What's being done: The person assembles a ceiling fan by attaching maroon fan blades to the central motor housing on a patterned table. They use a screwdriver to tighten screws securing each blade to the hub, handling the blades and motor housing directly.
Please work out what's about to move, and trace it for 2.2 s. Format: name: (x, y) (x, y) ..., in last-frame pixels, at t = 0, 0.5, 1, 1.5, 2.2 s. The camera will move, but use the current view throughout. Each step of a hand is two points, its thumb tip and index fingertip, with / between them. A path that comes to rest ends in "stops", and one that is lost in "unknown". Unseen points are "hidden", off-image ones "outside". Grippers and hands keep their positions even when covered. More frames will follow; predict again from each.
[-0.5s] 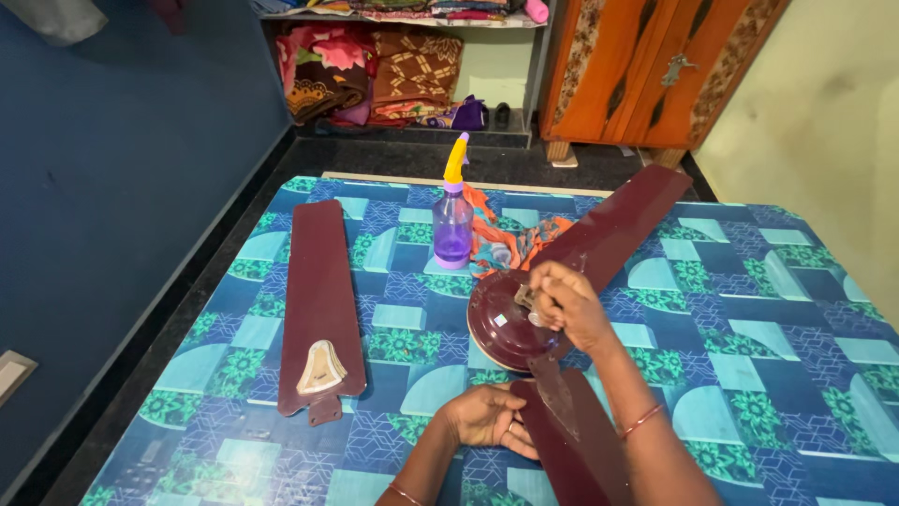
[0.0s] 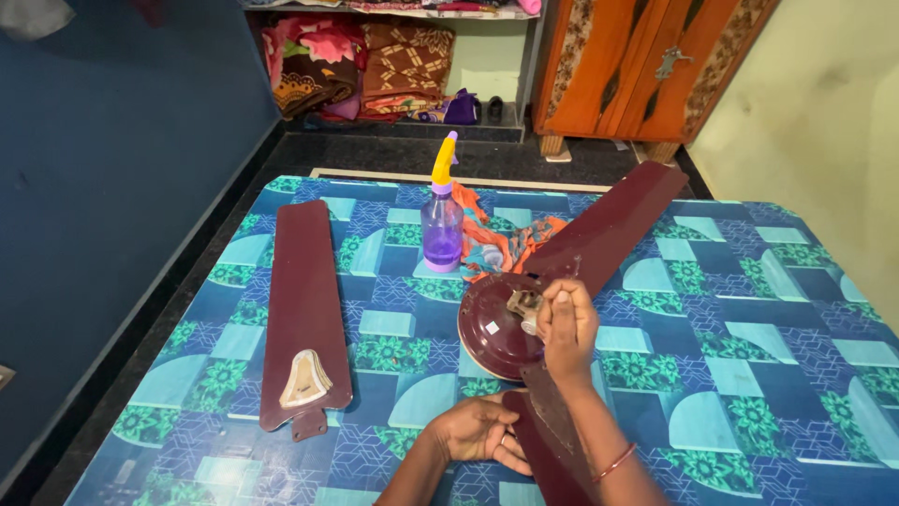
black-handled screwdriver: (575, 277) (574, 287) (601, 329) (605, 340) hidden
right hand: (562, 293)/(547, 298) (563, 291)/(547, 296) (608, 303)/(603, 285) (617, 292)/(602, 296) (584, 287)/(571, 292)

